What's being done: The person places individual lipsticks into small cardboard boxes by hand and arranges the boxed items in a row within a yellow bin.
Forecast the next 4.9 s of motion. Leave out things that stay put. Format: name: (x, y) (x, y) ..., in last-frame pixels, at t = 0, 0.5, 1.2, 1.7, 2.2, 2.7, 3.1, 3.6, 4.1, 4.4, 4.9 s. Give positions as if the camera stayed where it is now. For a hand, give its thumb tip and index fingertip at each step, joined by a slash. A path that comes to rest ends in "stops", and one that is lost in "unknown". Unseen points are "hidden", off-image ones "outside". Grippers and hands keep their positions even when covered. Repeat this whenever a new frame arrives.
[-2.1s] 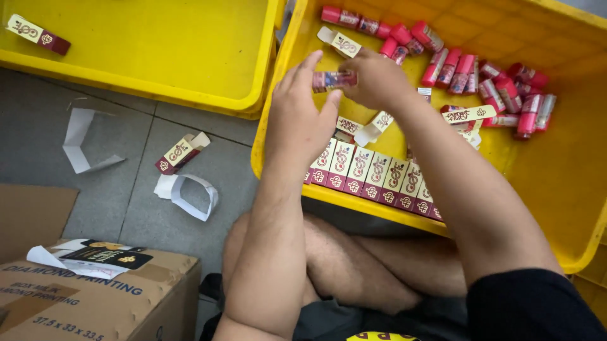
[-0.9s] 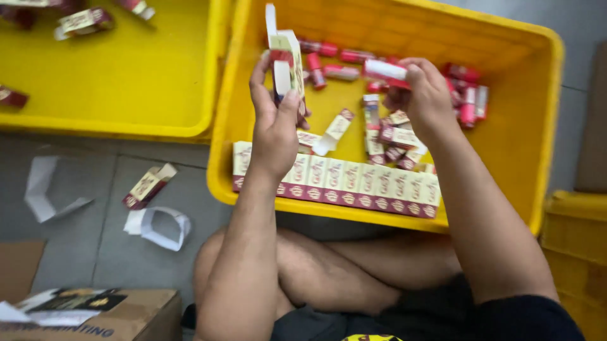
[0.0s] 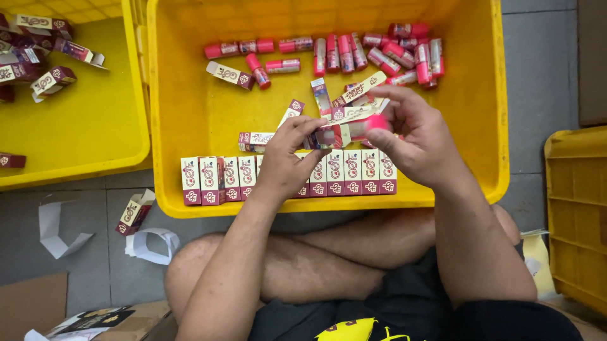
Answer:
cream and maroon lipstick box: (343, 128) (332, 141) (323, 144) (319, 139) (288, 134) (237, 164) (223, 174) stops
cream and maroon lipstick box: (231, 75) (231, 75) (231, 75) (231, 75) (231, 75) (231, 75) (231, 75) (231, 75) (214, 61) (293, 110) (330, 129)
pink lipstick tube: (258, 71) (258, 71) (258, 71) (258, 71) (258, 71) (258, 71) (258, 71) (252, 61) (237, 69) (354, 114) (399, 114)
left hand: (327, 149)/(326, 119) (334, 160)/(327, 122) (328, 157)/(321, 131) (325, 161)/(311, 130) (296, 158)/(282, 125) (216, 150)/(198, 134) (193, 136)/(176, 121) (168, 118)/(154, 102) (189, 108)/(158, 92) (295, 131)/(287, 110) (334, 146)/(325, 114)
right hand: (373, 132)/(372, 93) (339, 137)/(325, 120) (327, 150)/(318, 130) (322, 145)/(318, 130) (295, 143)/(295, 129) (241, 142)/(249, 140) (238, 80)/(245, 77) (252, 69)/(271, 75) (233, 92)/(239, 71) (310, 142)/(327, 120) (402, 133)/(407, 94)

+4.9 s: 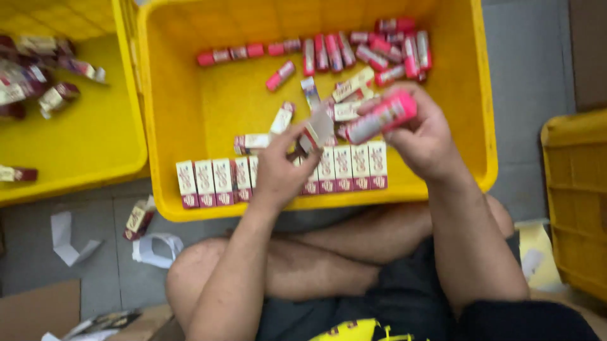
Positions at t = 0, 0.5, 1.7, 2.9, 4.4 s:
cream and maroon lipstick box: (316, 134) (327, 132) (319, 141) (285, 158) hidden
pink lipstick tube: (381, 117) (355, 124) hidden hidden hidden
cream and maroon lipstick box: (283, 119) (283, 119) (283, 119) (283, 119) (244, 104)
left hand: (321, 150)/(310, 119) (330, 156)/(323, 124) (332, 168)/(317, 129) (288, 180)/(283, 143) (199, 131)/(163, 101)
right hand: (385, 135)/(387, 95) (364, 140)/(353, 110) (325, 142)/(317, 122) (306, 178)/(290, 161) (259, 113)/(252, 107)

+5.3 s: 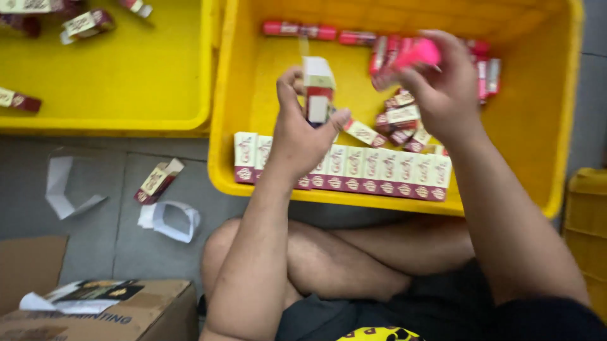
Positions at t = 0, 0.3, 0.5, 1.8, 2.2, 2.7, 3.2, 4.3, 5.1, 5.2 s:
cream and maroon lipstick box: (318, 92) (413, 128) (415, 131) (410, 142) (413, 141) (406, 139) (392, 128) hidden hidden hidden
pink lipstick tube: (406, 62) (504, 109) (485, 115) hidden hidden hidden hidden hidden hidden hidden
cream and maroon lipstick box: hidden hidden hidden hidden hidden hidden hidden (366, 126) (267, 63) (257, 52)
cream and maroon box with blue side: (363, 132) (363, 132) (363, 132) (363, 132) (363, 132) (363, 132) (363, 132) (325, 105) (385, 84) (365, 69)
left hand: (342, 116)/(307, 75) (414, 154)/(405, 117) (417, 155)/(415, 123) (415, 148)/(411, 124) (419, 163)/(399, 128) (412, 163)/(393, 128) (365, 138)/(341, 105) (284, 106)/(267, 79) (264, 71)/(252, 74) (251, 62)/(243, 75)
right hand: (402, 75)/(418, 38) (529, 128)/(565, 79) (517, 130)/(542, 94) (413, 145)/(407, 127) (421, 147)/(421, 125) (421, 147)/(420, 137) (401, 122)/(403, 104) (343, 112)/(334, 99) (362, 67)/(356, 39) (358, 83)/(359, 57)

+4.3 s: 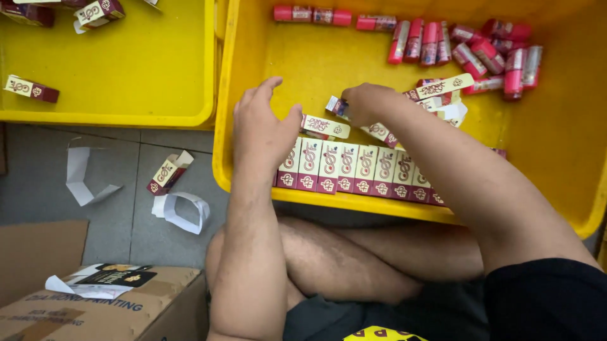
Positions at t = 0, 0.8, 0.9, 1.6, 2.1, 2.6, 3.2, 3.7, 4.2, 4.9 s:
cream and maroon lipstick box: (380, 132) (281, 65) (271, 53) (291, 58) (292, 64) (265, 65) (406, 117) (422, 131) (416, 144) (419, 137)
cream and maroon box with blue side: (340, 107) (403, 88) (384, 71) (378, 74) stops
cream and maroon lipstick box: (324, 126) (324, 126) (324, 126) (356, 85) (401, 77) stops
pink lipstick tube: (332, 17) (332, 17) (332, 17) (332, 17) (332, 17) (329, 37) (532, 138) (466, 140) hidden hidden
left hand: (294, 111)/(278, 82) (274, 76)/(262, 79) (260, 67)/(253, 80) (290, 88)/(276, 60) (299, 89)/(278, 67) (269, 80)/(249, 61) (415, 149)/(415, 109) (440, 164)/(447, 127) (450, 162)/(443, 133) (448, 169)/(433, 130)
right hand: (357, 116)/(348, 101) (378, 72)/(374, 41) (374, 88)/(376, 59) (375, 81)/(367, 63) (402, 51)/(405, 34) (344, 36)/(343, 29) (531, 154)/(561, 130) (515, 149)/(532, 110) (469, 148)/(452, 130) (461, 162)/(468, 138)

